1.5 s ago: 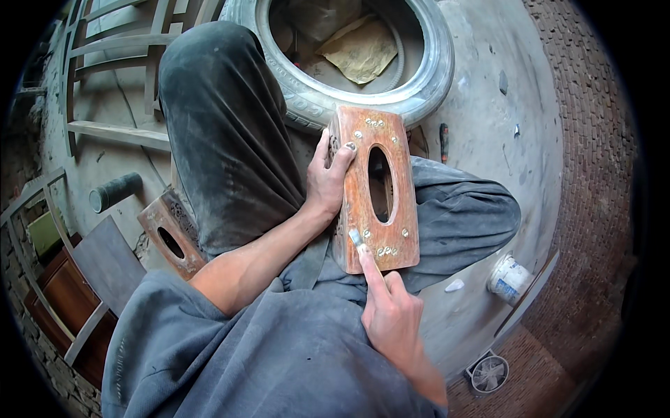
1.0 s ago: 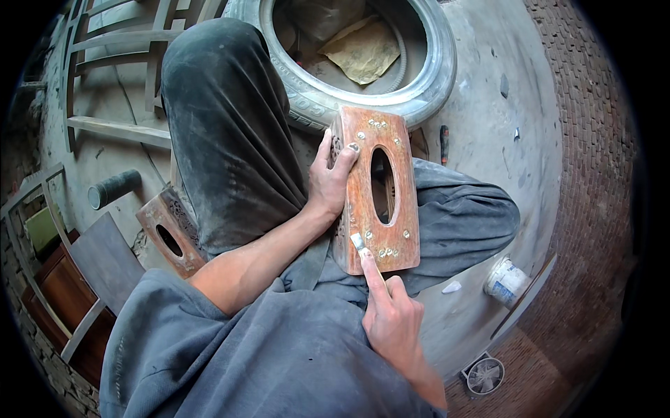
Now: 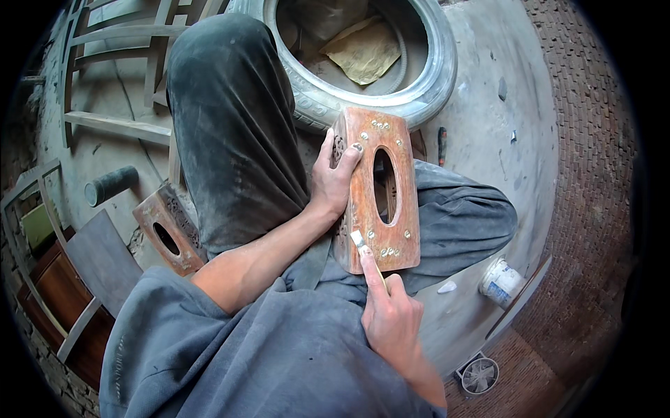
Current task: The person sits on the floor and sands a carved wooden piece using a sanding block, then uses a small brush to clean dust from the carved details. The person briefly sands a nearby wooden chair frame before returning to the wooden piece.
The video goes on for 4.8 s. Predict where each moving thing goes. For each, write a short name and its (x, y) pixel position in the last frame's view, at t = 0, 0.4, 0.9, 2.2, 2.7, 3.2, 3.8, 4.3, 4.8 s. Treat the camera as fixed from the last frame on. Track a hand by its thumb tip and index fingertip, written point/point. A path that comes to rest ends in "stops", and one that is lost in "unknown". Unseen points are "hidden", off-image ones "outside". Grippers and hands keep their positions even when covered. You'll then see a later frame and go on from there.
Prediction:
yellow-handled scraper blade: (372, 262) (373, 252) (373, 242) (374, 247) (374, 250) (378, 246) (374, 244) (374, 242) (373, 234)
right hand: (376, 287)/(367, 252) (376, 283)/(370, 248) (376, 274)/(369, 237) (376, 272)/(367, 235) (380, 272)/(367, 235) (381, 269)/(372, 232) (378, 268)/(366, 230) stops

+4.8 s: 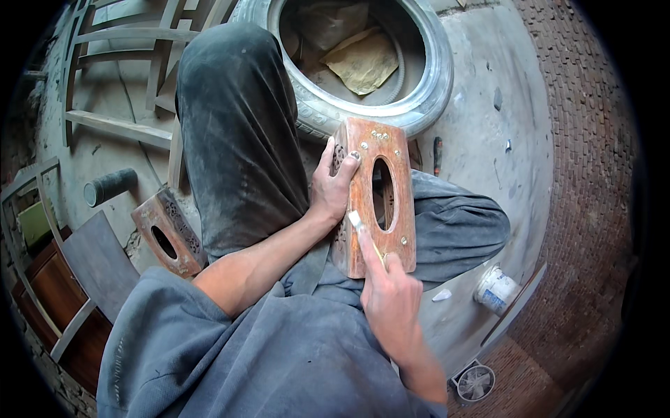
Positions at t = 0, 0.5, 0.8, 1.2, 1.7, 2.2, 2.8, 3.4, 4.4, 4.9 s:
yellow-handled scraper blade: (370, 240) (371, 246) (371, 249) (374, 244) (373, 242) (373, 235) (375, 225) (374, 227) (376, 209) (377, 205)
right hand: (373, 273)/(364, 234) (374, 275)/(363, 238) (375, 274)/(365, 235) (376, 270)/(368, 235) (376, 269)/(367, 234) (383, 268)/(367, 231) (382, 255)/(369, 217) (382, 253)/(368, 213) (385, 243)/(370, 201) (385, 242)/(370, 201)

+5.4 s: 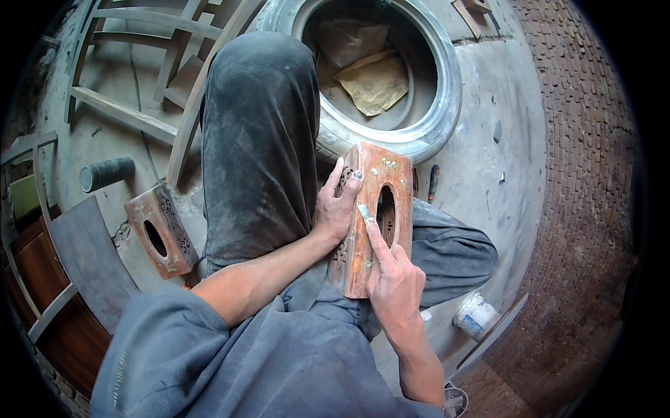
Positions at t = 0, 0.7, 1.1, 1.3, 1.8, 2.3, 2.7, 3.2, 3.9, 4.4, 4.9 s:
yellow-handled scraper blade: (376, 232) (375, 231) (376, 238) (377, 231) (374, 230) (372, 230) (370, 233) (371, 232) (371, 235) (371, 229) (368, 271)
right hand: (380, 264)/(371, 222) (380, 262)/(371, 223) (382, 263)/(372, 224) (381, 260)/(373, 221) (378, 262)/(370, 221) (375, 263)/(369, 223) (374, 264)/(367, 224) (376, 266)/(368, 225) (374, 265)/(369, 224) (374, 262)/(369, 220) (368, 296)/(363, 262)

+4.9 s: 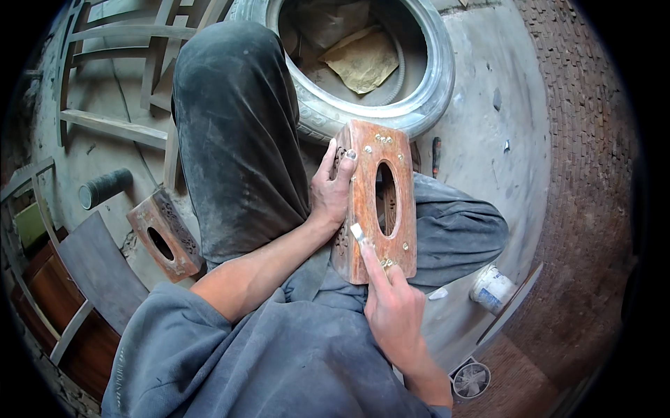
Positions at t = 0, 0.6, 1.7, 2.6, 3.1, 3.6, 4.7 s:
yellow-handled scraper blade: (372, 254) (348, 270) (386, 283) (377, 272) (377, 270) stops
left hand: (352, 156)/(334, 141) (348, 153)/(335, 138) (358, 166)/(347, 151) (357, 167)/(338, 149) (356, 167)/(339, 147) (354, 167)/(339, 147) (354, 167)/(346, 145)
right hand: (375, 280)/(365, 245) (359, 278)/(359, 240) (377, 296)/(385, 255) (375, 287)/(364, 255) (374, 285)/(364, 256) (375, 284)/(363, 254) (374, 281)/(363, 250)

